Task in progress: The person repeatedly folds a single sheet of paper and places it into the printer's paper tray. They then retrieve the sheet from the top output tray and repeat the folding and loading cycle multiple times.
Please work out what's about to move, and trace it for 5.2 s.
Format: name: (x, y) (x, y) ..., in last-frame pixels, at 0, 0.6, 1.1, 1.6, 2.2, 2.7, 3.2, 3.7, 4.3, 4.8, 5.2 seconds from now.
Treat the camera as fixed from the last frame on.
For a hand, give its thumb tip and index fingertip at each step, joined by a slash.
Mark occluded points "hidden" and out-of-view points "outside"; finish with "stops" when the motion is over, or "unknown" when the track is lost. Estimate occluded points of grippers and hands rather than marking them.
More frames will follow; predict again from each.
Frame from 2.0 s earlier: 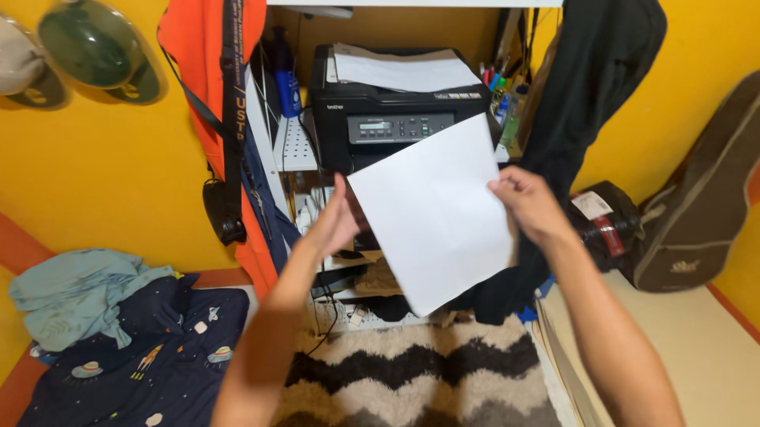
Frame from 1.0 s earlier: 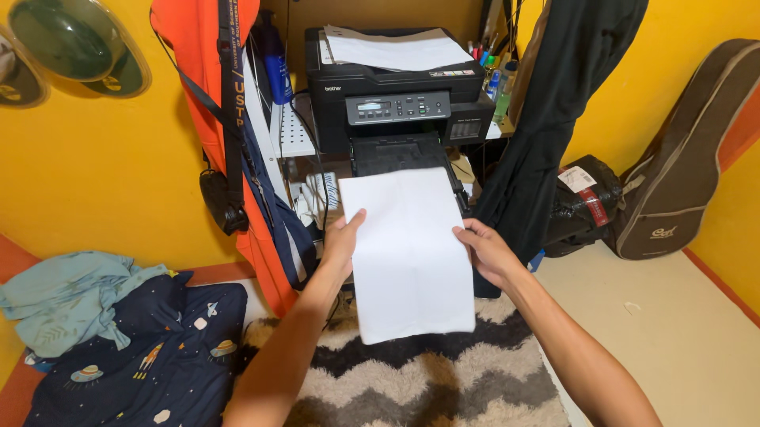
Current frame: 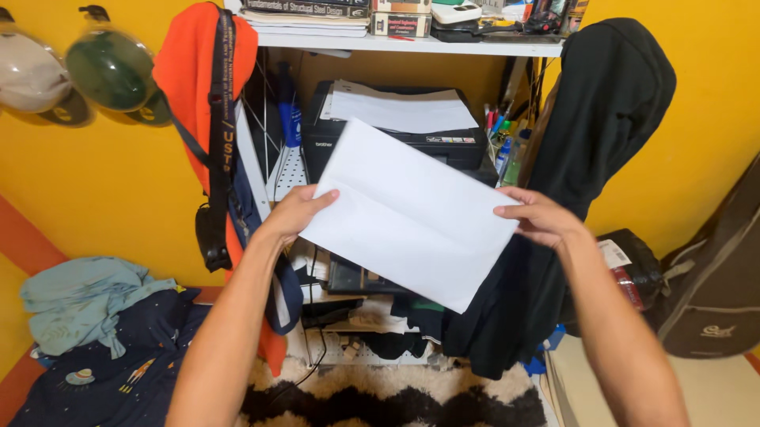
white paper sheet: (410, 213) (395, 123) (391, 118) (384, 116) (389, 118) (390, 115) (386, 147) (393, 208) (386, 329) (384, 369) (398, 358)
left hand: (338, 194)/(343, 197) (330, 113)/(328, 118) (335, 110)/(318, 108) (335, 132)/(337, 116) (337, 141)/(337, 130) (334, 119)/(333, 114) (372, 149)/(384, 157) (346, 213)/(360, 203) (341, 301)/(320, 258) (334, 329)/(337, 299) (345, 311)/(350, 289)
right hand: (494, 212)/(484, 197) (470, 128)/(474, 122) (465, 120)/(468, 116) (426, 143)/(427, 129) (407, 151)/(406, 139) (425, 137)/(415, 127) (399, 180)/(391, 161) (453, 201)/(464, 177) (438, 319)/(430, 289) (436, 345)/(432, 318) (452, 333)/(444, 316)

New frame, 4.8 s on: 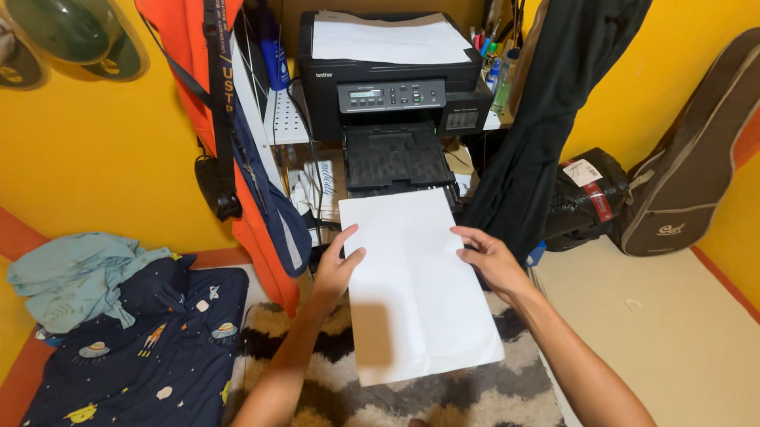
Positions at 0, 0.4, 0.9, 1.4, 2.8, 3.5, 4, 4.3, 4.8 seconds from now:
white paper sheet: (413, 281) (423, 272) (427, 264) (434, 257) (417, 236) (413, 226) (415, 219) stops
left hand: (363, 252)/(359, 228) (369, 237)/(368, 219) (375, 227)/(371, 210) (371, 221)/(371, 211) (368, 239)/(370, 226) (398, 265)/(395, 242) (397, 274)/(401, 270) (403, 266)/(405, 256) (399, 274)/(403, 264)
right hand: (459, 254)/(450, 232) (470, 242)/(460, 230) (469, 228)/(460, 219) (467, 222)/(462, 210) (463, 233)/(457, 225) (461, 232)/(457, 216) (462, 230)/(457, 213) (458, 266)/(454, 252) (462, 263)/(458, 256)

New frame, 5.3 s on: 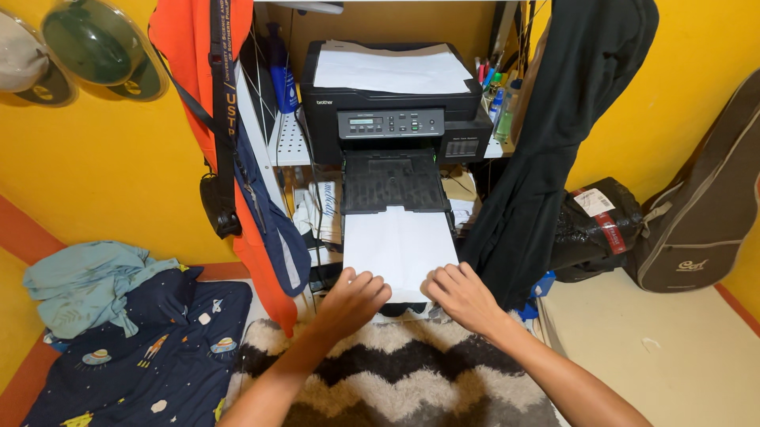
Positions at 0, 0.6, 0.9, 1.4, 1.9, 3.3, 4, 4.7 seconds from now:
white paper sheet: (399, 244) (393, 236) (398, 233) (395, 230) (396, 226) (396, 215) (393, 218) (391, 221)
left hand: (384, 298)/(380, 290) (381, 287)/(382, 265) (366, 264)/(377, 255) (369, 256)/(374, 250) (367, 248)/(374, 242) (357, 223)/(363, 218) (350, 226)/(361, 223) (329, 196)/(335, 190)
right hand: (436, 292)/(431, 285) (428, 261)/(419, 252) (428, 266)/(427, 258) (436, 253)/(424, 247) (433, 246)/(423, 241) (440, 222)/(431, 214) (444, 223)/(435, 221) (425, 198)/(420, 188)

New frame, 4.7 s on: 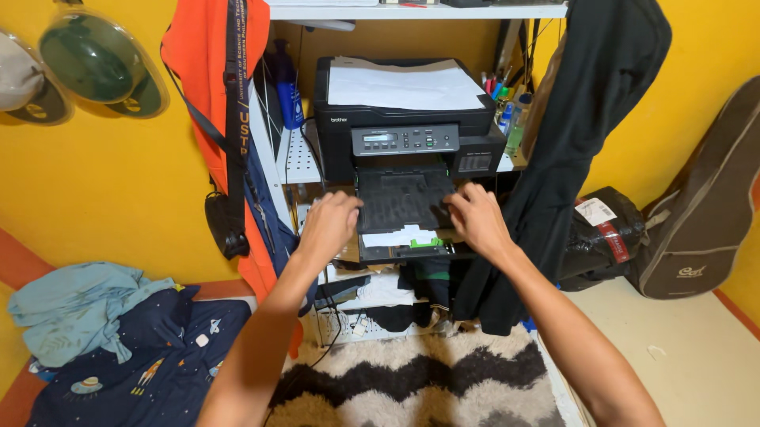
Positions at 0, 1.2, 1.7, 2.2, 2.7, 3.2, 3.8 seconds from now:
white paper sheet: (404, 87) (406, 77) (409, 76) (400, 96) (354, 169) (352, 192) (410, 291)
left hand: (354, 212)/(359, 205) (382, 105)/(386, 101) (399, 112)/(402, 99) (390, 111)/(399, 105) (319, 178)/(323, 162) (315, 216)/(317, 211) (361, 271)/(355, 244)
right hand: (453, 212)/(447, 201) (439, 99)/(431, 93) (435, 77)/(437, 77) (430, 126)/(427, 112) (412, 152)/(407, 147) (414, 212)/(415, 210) (455, 273)/(458, 248)

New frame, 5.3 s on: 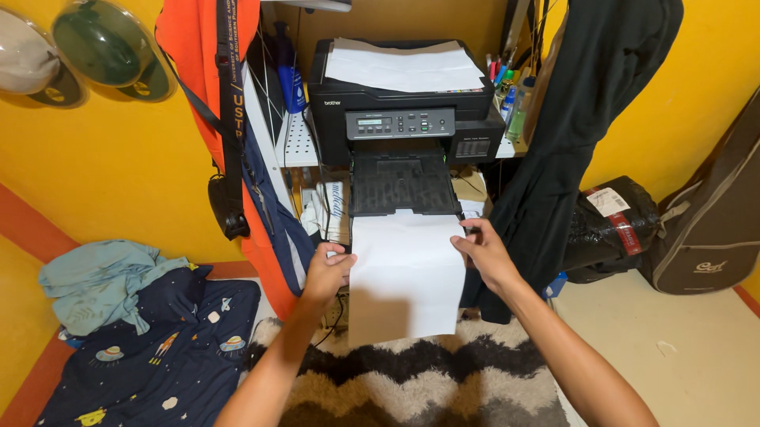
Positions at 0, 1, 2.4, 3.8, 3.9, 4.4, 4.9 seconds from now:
white paper sheet: (406, 275) (405, 260) (409, 236) (405, 221) stops
left hand: (353, 258)/(342, 252) (358, 260)/(363, 253) (369, 266)/(368, 245) (367, 227)/(359, 220) (367, 227)/(360, 221) (363, 228)/(362, 225) (362, 229)/(364, 226)
right hand: (455, 241)/(461, 229) (452, 253)/(448, 242) (459, 257)/(456, 242) (447, 225)/(451, 221) (446, 224)/(450, 220) (449, 226)/(449, 224) (460, 237)/(447, 229)

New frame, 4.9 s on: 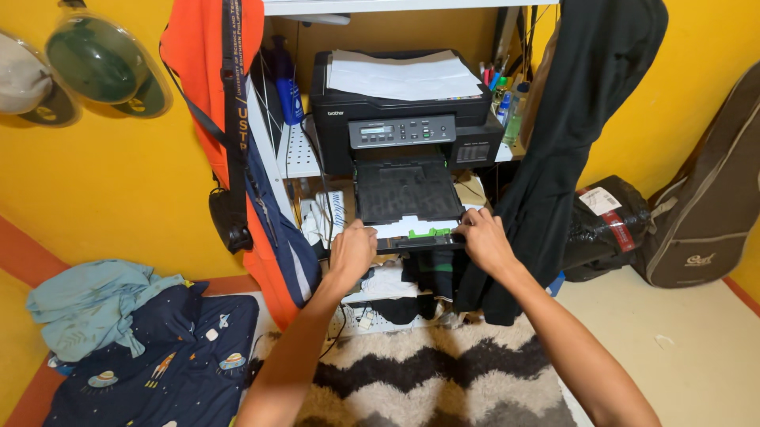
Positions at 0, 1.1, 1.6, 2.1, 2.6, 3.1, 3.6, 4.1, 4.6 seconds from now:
white paper sheet: (403, 77) (403, 77) (408, 78) (416, 102) (389, 173) (365, 248) (355, 264) (394, 254) (402, 262)
left hand: (372, 236)/(374, 233) (379, 125)/(377, 100) (371, 123)/(380, 105) (396, 126)/(398, 132) (354, 164)/(361, 165) (328, 226)/(330, 219) (351, 238)/(353, 233) (361, 234)/(357, 222) (382, 198)/(377, 198)
right hand: (469, 240)/(455, 232) (443, 115)/(442, 94) (441, 115)/(439, 105) (439, 150)/(432, 138) (436, 142)/(430, 144) (417, 220)/(417, 207) (412, 225)/(406, 183) (425, 225)/(421, 210) (411, 236)/(404, 221)

